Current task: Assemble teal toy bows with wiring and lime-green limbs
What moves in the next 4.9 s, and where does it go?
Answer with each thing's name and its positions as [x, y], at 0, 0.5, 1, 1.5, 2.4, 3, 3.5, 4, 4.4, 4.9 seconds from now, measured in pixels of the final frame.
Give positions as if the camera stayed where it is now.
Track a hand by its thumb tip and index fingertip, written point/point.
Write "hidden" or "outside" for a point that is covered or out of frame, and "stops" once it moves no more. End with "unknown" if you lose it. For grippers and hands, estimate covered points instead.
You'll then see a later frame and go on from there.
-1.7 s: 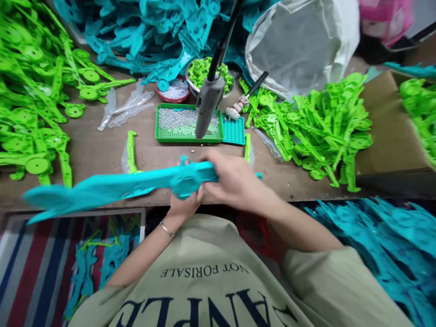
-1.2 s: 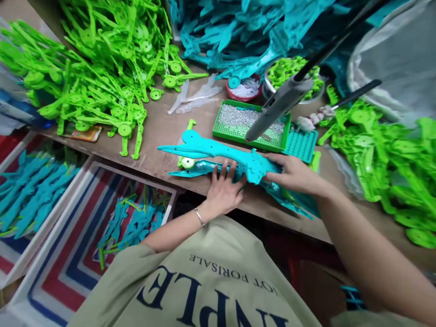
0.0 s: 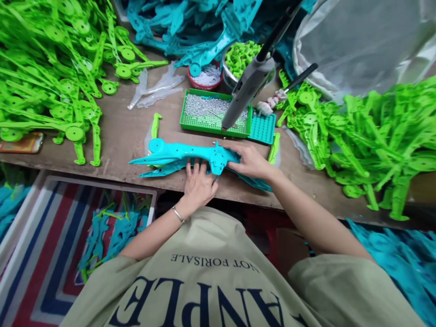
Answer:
teal bow cover shell: [213, 157] [212, 168] [215, 167] [211, 170] [212, 166] [212, 165] [203, 161] [201, 158] stops
wired teal bow base with green limbs: [203, 166] [206, 172] [210, 173] [208, 173] [212, 169] [212, 168] [202, 165] [200, 162] stops
left hand: [216, 179]/[217, 169] [219, 182]/[218, 165] [219, 183]/[219, 174] [162, 185]/[164, 174] [195, 164]/[204, 150] [204, 170]/[212, 158] [254, 177]/[242, 177] [262, 180]/[250, 179] [274, 188]/[264, 194] [265, 185]/[257, 192]
right hand: [228, 164]/[216, 147] [222, 171]/[215, 159] [223, 172]/[218, 160] [223, 173]/[214, 156] [226, 159]/[219, 151] [218, 152]/[217, 151] [213, 144]/[212, 154] [226, 151]/[233, 161] stops

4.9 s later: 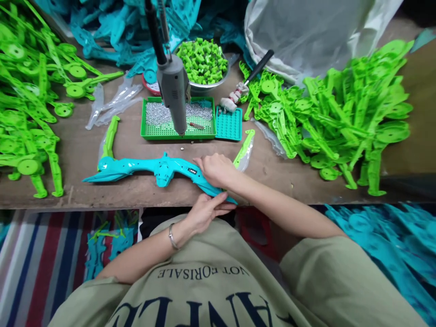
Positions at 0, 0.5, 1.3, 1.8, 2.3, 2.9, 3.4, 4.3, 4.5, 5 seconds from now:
teal bow cover shell: [164, 170] [165, 171] [169, 168] [171, 171] [179, 175] [182, 176] [189, 178] [192, 172] [191, 171] [184, 178]
wired teal bow base with green limbs: [164, 174] [165, 174] [169, 171] [171, 174] [180, 178] [183, 179] [190, 181] [193, 175] [192, 174] [185, 181]
left hand: [229, 192]/[229, 197] [214, 182]/[208, 183] [216, 180]/[208, 182] [219, 182]/[210, 184] [227, 183]/[218, 181] [180, 191]/[188, 191] [192, 190]/[195, 193] [184, 173]/[186, 180] [184, 197]/[181, 187] [137, 194]/[144, 192]
right hand: [193, 160]/[204, 164] [208, 154]/[207, 163] [261, 159]/[277, 138] [241, 153]/[237, 144] [164, 148]/[175, 156] [174, 153]/[186, 166] [179, 149]/[188, 165] [143, 165]/[164, 172] [144, 167]/[165, 173] [156, 178]/[168, 182]

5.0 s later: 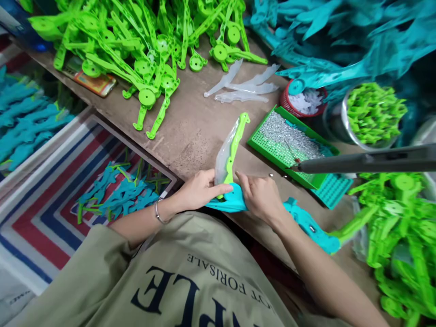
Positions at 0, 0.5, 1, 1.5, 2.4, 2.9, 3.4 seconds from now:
teal bow cover shell: [287, 210] [289, 211] [281, 197] [284, 189] [281, 190] [280, 189] [278, 192]
wired teal bow base with green limbs: [287, 213] [289, 215] [280, 201] [282, 192] [280, 194] [279, 192] [277, 195]
grey electric screwdriver: [371, 163] [371, 163] [371, 163] [371, 163] [428, 146] [371, 142] [407, 143]
left hand: [236, 190]/[228, 187] [232, 193]/[224, 192] [226, 182]/[214, 189] [225, 170]/[212, 171] [221, 165]/[212, 166] [220, 164]/[213, 167] [220, 165]/[215, 168]
right hand: [237, 178]/[236, 185] [239, 175]/[241, 192] [233, 157]/[235, 170] [247, 157]/[244, 166] [338, 138]/[349, 130] [326, 126]/[326, 129] [334, 128]/[332, 132]

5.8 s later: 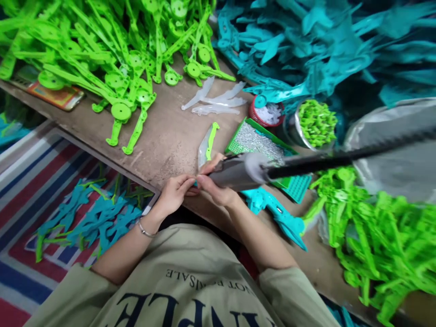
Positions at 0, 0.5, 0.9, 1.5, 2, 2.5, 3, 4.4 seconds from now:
teal bow cover shell: [255, 199] [248, 190] [250, 188] [251, 189] [235, 184] [233, 183] [234, 185] [245, 187]
wired teal bow base with green limbs: [255, 203] [247, 194] [249, 191] [250, 192] [233, 188] [232, 186] [233, 189] [244, 190]
grey electric screwdriver: [235, 173] [408, 190] [362, 169] [353, 165] outside [412, 279] [392, 256] [401, 219]
left hand: [202, 179]/[200, 185] [192, 171]/[183, 170] unknown
right hand: [193, 177]/[200, 180] [341, 168]/[345, 164] [326, 156]/[330, 155] [322, 153]/[322, 153] [387, 236]/[389, 229] [343, 243]/[347, 240] [334, 244]/[329, 234] [346, 199]/[346, 194]

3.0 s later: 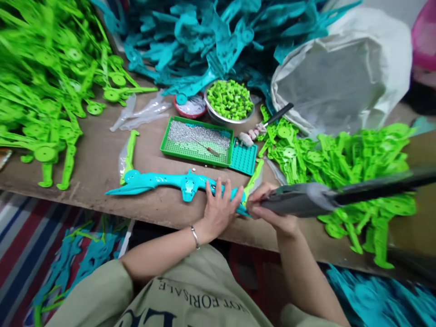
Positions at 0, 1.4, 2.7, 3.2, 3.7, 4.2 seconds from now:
grey electric screwdriver: [296, 201] [286, 164] [294, 168] [293, 166] [289, 154] [264, 135]
left hand: [238, 207]/[242, 188] [189, 136]/[195, 131] [211, 186]/[208, 190] [211, 185]/[207, 190] [215, 195]/[209, 191] [209, 190]/[212, 187]
right hand: [252, 208]/[253, 200] [244, 163]/[250, 158] [246, 168]/[250, 161] [243, 167]/[250, 160] [241, 156]/[247, 150] [232, 134]/[238, 131]

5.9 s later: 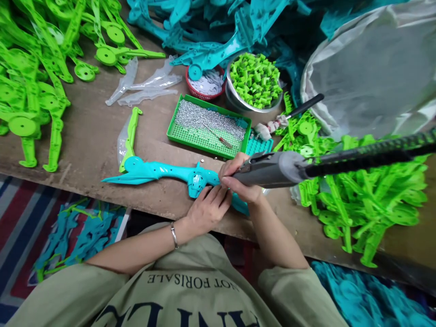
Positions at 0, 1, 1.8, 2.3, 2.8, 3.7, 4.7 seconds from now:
grey electric screwdriver: [267, 171] [311, 127] [287, 120] [296, 168] [281, 146] [262, 119] [286, 180]
left hand: [223, 203]/[231, 193] [210, 184]/[213, 166] [210, 186]/[213, 165] [215, 186]/[209, 165] [213, 186]/[214, 165] [213, 186]/[211, 167] [213, 185]/[211, 170]
right hand: [220, 180]/[228, 173] [266, 122]/[274, 117] [250, 118]/[254, 119] [237, 167]/[244, 156] unknown

